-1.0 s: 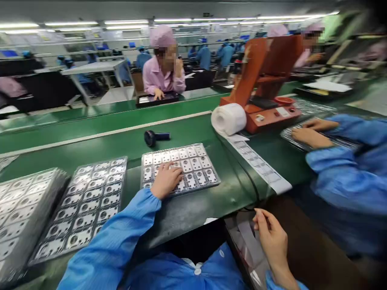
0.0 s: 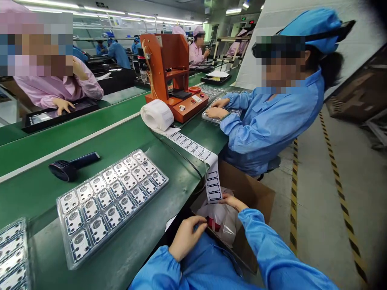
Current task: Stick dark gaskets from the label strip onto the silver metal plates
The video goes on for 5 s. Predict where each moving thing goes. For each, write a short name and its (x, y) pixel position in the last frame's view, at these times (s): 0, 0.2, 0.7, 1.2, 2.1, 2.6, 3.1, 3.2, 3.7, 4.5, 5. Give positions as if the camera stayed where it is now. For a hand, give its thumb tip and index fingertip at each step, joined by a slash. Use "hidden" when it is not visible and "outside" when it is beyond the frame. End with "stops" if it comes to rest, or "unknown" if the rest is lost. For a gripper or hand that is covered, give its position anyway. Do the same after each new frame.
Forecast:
dark gasket: hidden hidden (221, 197) (216, 199) (215, 199) (220, 205) (229, 224) (212, 204) (167, 185) stops
left hand: (206, 225)/(209, 223) (212, 215)/(207, 199) (214, 201)/(214, 194) (211, 201)/(211, 198) (213, 203)/(214, 201) (213, 197)/(216, 200) (219, 238)/(215, 219) (212, 262)/(207, 237) (147, 194)/(144, 185) (130, 188)/(124, 178) (132, 184)/(132, 178)
right hand: (216, 191)/(218, 193) (222, 205)/(220, 204) (224, 201)/(225, 190) (220, 200)/(220, 200) (225, 201)/(224, 202) (230, 207)/(230, 214) (232, 230)/(229, 226) (210, 209)/(212, 205) (169, 186)/(172, 186) stops

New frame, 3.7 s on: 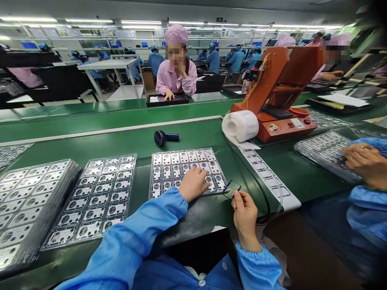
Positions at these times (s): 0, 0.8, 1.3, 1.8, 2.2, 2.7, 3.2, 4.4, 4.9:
silver metal plate: (195, 166) (195, 166) (200, 167) (202, 204) (203, 205) (203, 202) stops
dark gasket: (232, 189) (232, 189) (231, 190) (227, 196) (217, 202) (209, 202) (207, 202) stops
left hand: (210, 184)/(209, 175) (196, 171)/(193, 160) (202, 169)/(202, 165) (205, 199)/(202, 198) (204, 202)/(204, 195) (202, 196)/(205, 197) (202, 199)/(204, 196) (200, 194)/(204, 198) (208, 208)/(205, 197)
right hand: (235, 192)/(234, 193) (235, 192)/(235, 193) (234, 192)/(234, 192) (227, 198)/(228, 201) (218, 205)/(219, 206) (210, 206)/(211, 206) (210, 210)/(211, 208) stops

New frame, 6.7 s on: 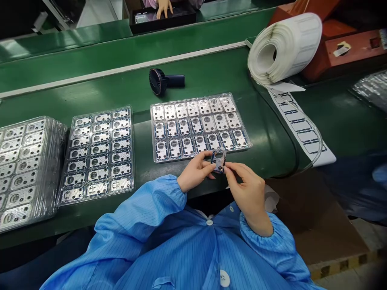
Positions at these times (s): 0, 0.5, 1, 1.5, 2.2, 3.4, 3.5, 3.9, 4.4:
left hand: (218, 165)/(215, 155) (222, 170)/(216, 155) (220, 171)/(216, 157) (220, 172)/(217, 157) (224, 173)/(218, 159) (224, 174)/(221, 160) (225, 174)/(221, 160) (223, 165)/(220, 163) (222, 162)/(217, 165)
right hand: (228, 167)/(222, 165) (227, 169)/(220, 165) (229, 173)/(221, 168) (229, 173)/(221, 168) (232, 178)/(219, 165) (223, 164)/(224, 163) (224, 163)/(223, 162) (225, 163)/(225, 164) (221, 165)/(222, 168)

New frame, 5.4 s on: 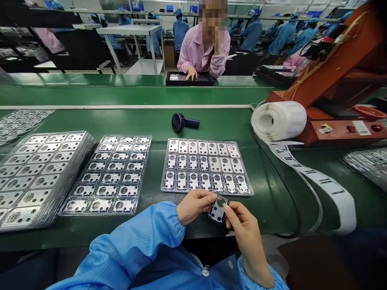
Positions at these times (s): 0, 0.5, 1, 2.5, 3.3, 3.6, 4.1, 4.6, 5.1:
silver metal plate: (218, 209) (217, 212) (218, 216) (216, 161) stops
white label strip with gaskets: (317, 177) (317, 177) (317, 177) (317, 177) (317, 177) outside outside (381, 223) (341, 208)
dark gasket: (218, 209) (217, 212) (218, 216) (216, 161) stops
dark gasket: hidden hidden hidden hidden hidden (341, 282) (341, 282) (336, 281) outside
left hand: (219, 196)/(220, 202) (221, 197)/(220, 200) (222, 199)/(216, 205) (213, 190)/(210, 189) (282, 289)/(274, 283) (272, 259)/(269, 242) (300, 271)/(300, 261) (302, 266)/(297, 262) (300, 251)/(295, 260)
right hand: (224, 206)/(223, 211) (223, 208)/(222, 212) (224, 201)/(220, 211) (225, 165)/(227, 162) unknown

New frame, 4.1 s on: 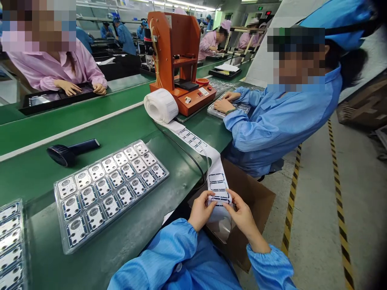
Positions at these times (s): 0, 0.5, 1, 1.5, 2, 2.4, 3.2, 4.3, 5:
silver metal plate: (138, 165) (138, 165) (138, 165) (138, 165) (138, 165) (137, 166) (147, 206) (149, 205) (150, 205)
white label strip with gaskets: (206, 150) (205, 153) (203, 152) (195, 148) stops
dark gasket: (220, 197) (216, 197) (215, 203) (210, 220) (162, 219) (170, 212) (141, 207) (132, 213) (132, 213)
left hand: (216, 202)/(214, 195) (214, 198)/(213, 198) (208, 191)/(213, 197) (211, 253)/(203, 233) (141, 170)/(131, 158) (140, 168)/(139, 160) (141, 204)/(150, 201) (136, 202)/(152, 199) (153, 211)/(152, 201)
right hand: (223, 201)/(225, 191) (226, 196)/(222, 192) (231, 200)/(228, 208) (224, 214)/(219, 214) (185, 208)/(179, 209) (188, 205)/(185, 205) (159, 208)/(162, 205) (157, 209)/(158, 208) (155, 211)/(156, 210)

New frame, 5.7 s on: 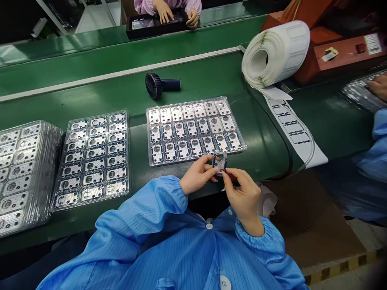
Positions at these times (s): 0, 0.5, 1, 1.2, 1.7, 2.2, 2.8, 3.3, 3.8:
right hand: (227, 173)/(223, 172) (224, 173)/(222, 171) (222, 174)/(221, 169) (223, 177)/(219, 169) (230, 174)/(224, 166) (231, 174)/(224, 166) (231, 172)/(229, 160) (229, 166)/(227, 158) (227, 166)/(226, 164)

